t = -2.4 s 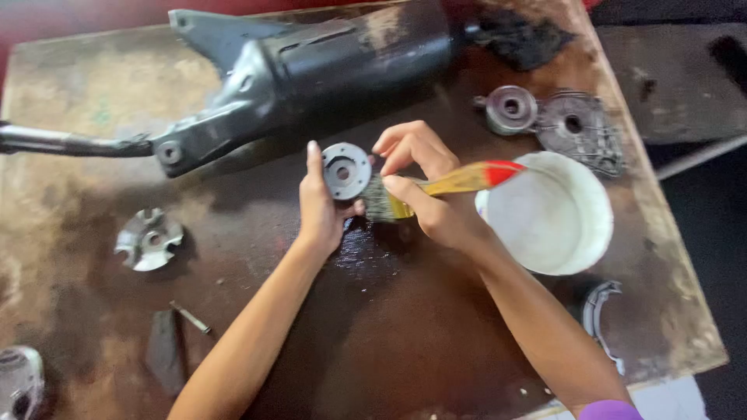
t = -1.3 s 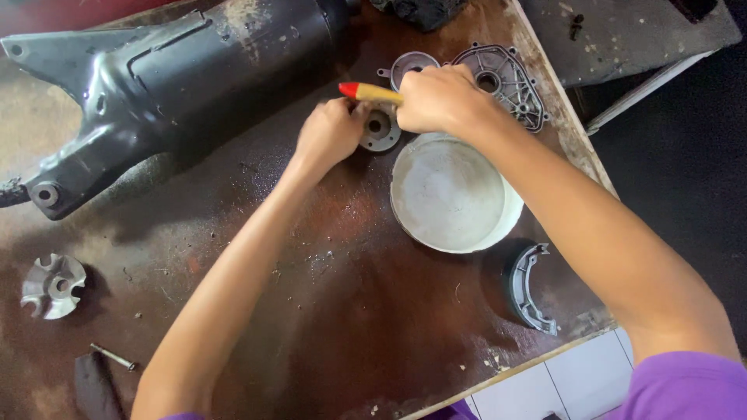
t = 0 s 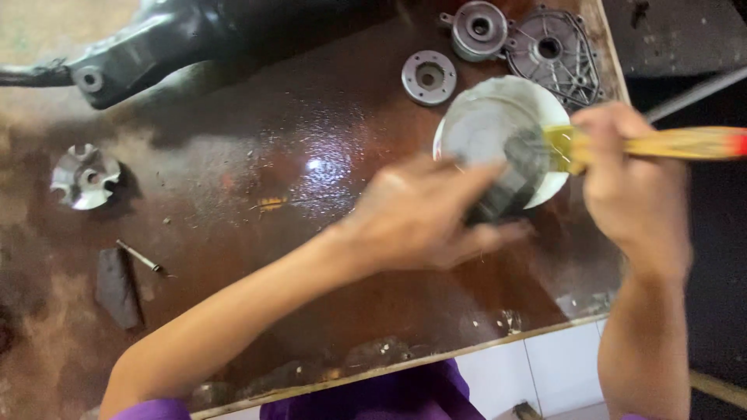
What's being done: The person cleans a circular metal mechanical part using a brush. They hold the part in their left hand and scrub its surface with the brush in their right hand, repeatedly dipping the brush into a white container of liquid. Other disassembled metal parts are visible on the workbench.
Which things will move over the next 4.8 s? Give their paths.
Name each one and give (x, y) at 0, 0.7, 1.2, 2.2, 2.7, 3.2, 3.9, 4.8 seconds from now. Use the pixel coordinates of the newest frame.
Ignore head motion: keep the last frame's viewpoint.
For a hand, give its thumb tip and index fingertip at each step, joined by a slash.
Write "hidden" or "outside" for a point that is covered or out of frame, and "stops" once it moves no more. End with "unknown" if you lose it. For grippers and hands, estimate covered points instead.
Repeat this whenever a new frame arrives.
yellow paintbrush with red tip: (624, 146) (481, 91) (352, 85) (341, 102) (336, 114) (344, 117) (356, 86) (356, 89)
curved metal brake shoe: (502, 196) (294, 112) (275, 107) (269, 102) (275, 105) (283, 102) (268, 98) (269, 100)
left hand: (514, 240)/(501, 165) (255, 75)/(309, 73) (243, 61)/(289, 58) (236, 59)/(285, 62) (239, 58)/(292, 62) (255, 62)/(279, 61) (240, 52)/(279, 56) (242, 52)/(281, 53)
right hand: (595, 116)/(575, 129) (418, 86)/(418, 92) (319, 53)/(310, 38) (298, 74)/(289, 70) (288, 88)/(278, 69) (294, 88)/(286, 70) (322, 54)/(308, 46) (315, 64)/(301, 67)

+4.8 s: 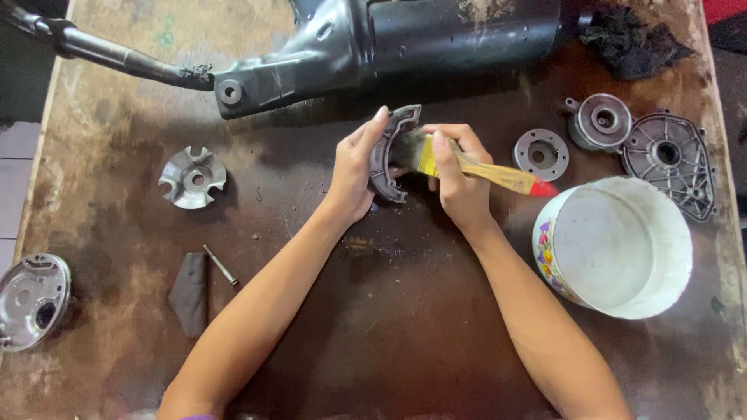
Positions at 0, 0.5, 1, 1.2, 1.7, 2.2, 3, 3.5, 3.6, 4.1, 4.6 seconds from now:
yellow paintbrush with red tip: (470, 167) (466, 174) (461, 175) (463, 175) (465, 170) (461, 168) (463, 175) (465, 171) (452, 193) (452, 191) (457, 187)
right hand: (440, 138)/(424, 136) (436, 141)/(429, 132) (433, 143)/(432, 132) (432, 147)/(431, 140) (436, 139)/(431, 127) (431, 140)/(436, 123) (435, 141)/(439, 129) (444, 135)/(448, 124) (401, 179)/(403, 171) (407, 171)/(411, 160) (415, 162)/(420, 153)

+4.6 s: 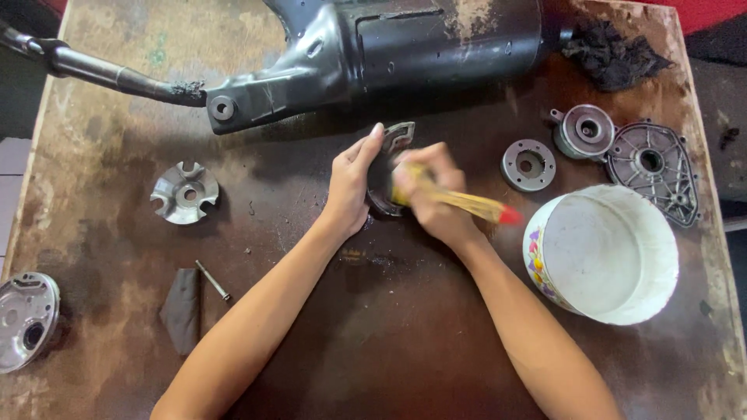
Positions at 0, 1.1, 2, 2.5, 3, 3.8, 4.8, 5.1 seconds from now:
yellow paintbrush with red tip: (444, 195) (459, 177) (444, 194) (444, 191) (448, 182) (442, 194) (447, 183) (441, 198)
curved metal brake shoe: (381, 168) (377, 173) (376, 171) (377, 167) (368, 160) (371, 161) (374, 173) (369, 171)
left hand: (374, 131)/(396, 138) (380, 132)/(397, 125) (361, 127)/(396, 139) (359, 125)/(407, 138) (348, 127)/(379, 119) (360, 127)/(387, 129) (371, 136)/(393, 137) (364, 130)/(391, 134)
right hand: (401, 171)/(406, 162) (428, 147)/(430, 140) (397, 181)/(396, 173) (399, 177)/(400, 170) (404, 168)/(404, 161) (396, 171)/(398, 164) (410, 154)/(416, 140) (395, 181)/(401, 173)

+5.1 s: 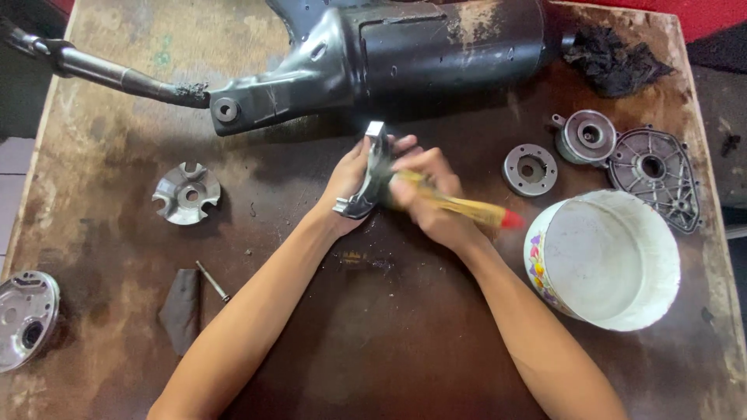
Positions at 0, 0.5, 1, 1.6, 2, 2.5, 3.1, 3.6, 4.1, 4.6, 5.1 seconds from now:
yellow paintbrush with red tip: (446, 202) (446, 205) (444, 208) (453, 188) (453, 189) (457, 193) (456, 204) (452, 204) (440, 209) (455, 208) (457, 200)
left hand: (370, 133)/(396, 137) (369, 131)/(398, 134) (366, 130)/(389, 135) (365, 129)/(389, 134) (370, 132)/(392, 140) (374, 130)/(394, 139) (382, 134)/(400, 135) (381, 135)/(398, 135) (383, 135)/(400, 134) (390, 136)/(405, 134) (384, 135)/(402, 133)
right hand: (400, 184)/(406, 177) (397, 191)/(398, 184) (396, 195)/(399, 185) (411, 170)/(411, 165) (410, 180)/(412, 180) (411, 174)/(413, 172) (415, 174)/(423, 168) (412, 174)/(422, 159) (394, 191)/(401, 175) (412, 182)/(422, 173) (416, 179)/(420, 172)

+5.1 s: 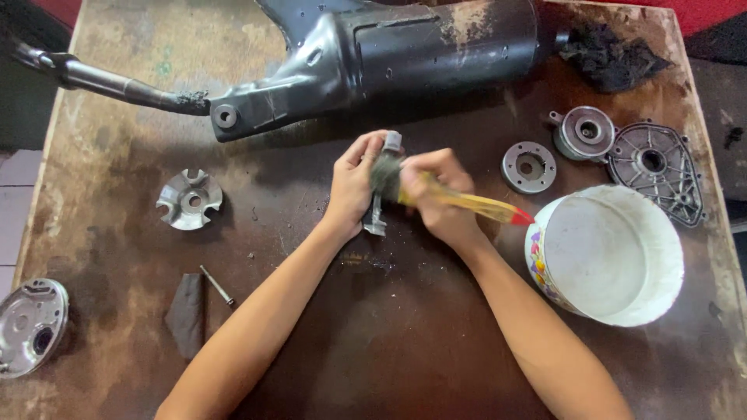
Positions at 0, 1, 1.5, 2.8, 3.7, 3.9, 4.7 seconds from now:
yellow paintbrush with red tip: (451, 196) (459, 187) (459, 186) (632, 228) (461, 171) (466, 181) (447, 188)
left hand: (378, 137)/(395, 134) (376, 135)/(394, 133) (378, 135)/(394, 132) (387, 135)/(397, 154) (383, 135)/(402, 137) (384, 134)/(402, 132) (377, 133)/(397, 132)
right hand: (410, 177)/(413, 170) (424, 158)/(424, 149) (423, 158)/(425, 150) (591, 226)/(600, 223) (426, 135)/(430, 129) (432, 144)/(436, 140) (418, 153)/(427, 140)

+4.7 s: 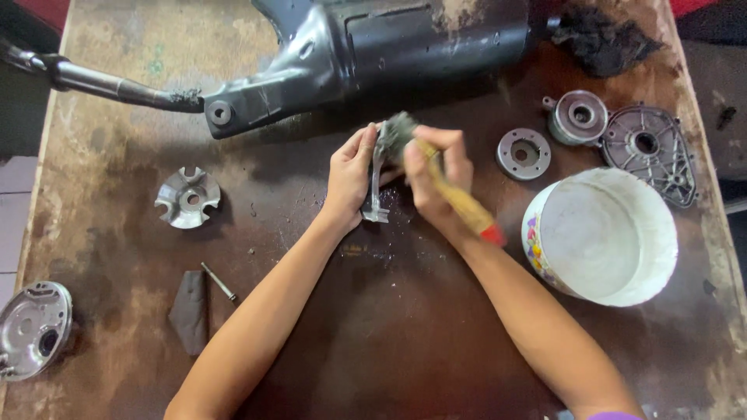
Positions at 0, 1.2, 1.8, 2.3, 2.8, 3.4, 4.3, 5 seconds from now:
curved metal brake shoe: (377, 171) (373, 169) (372, 180) (367, 178) (369, 173) (376, 172) (365, 167) (362, 164)
left hand: (370, 128)/(390, 127) (364, 121)/(389, 119) (372, 130)/(375, 121) (365, 123)/(353, 133) (374, 128)/(363, 132) (360, 137)/(398, 156) (320, 125)/(395, 119) (345, 120)/(397, 112)
right hand: (411, 148)/(420, 135) (402, 164)/(404, 161) (402, 172)/(402, 175) (403, 167)/(405, 171) (395, 169)/(399, 170) (410, 150)/(414, 140) (401, 171)/(406, 170) (401, 170)/(400, 166)

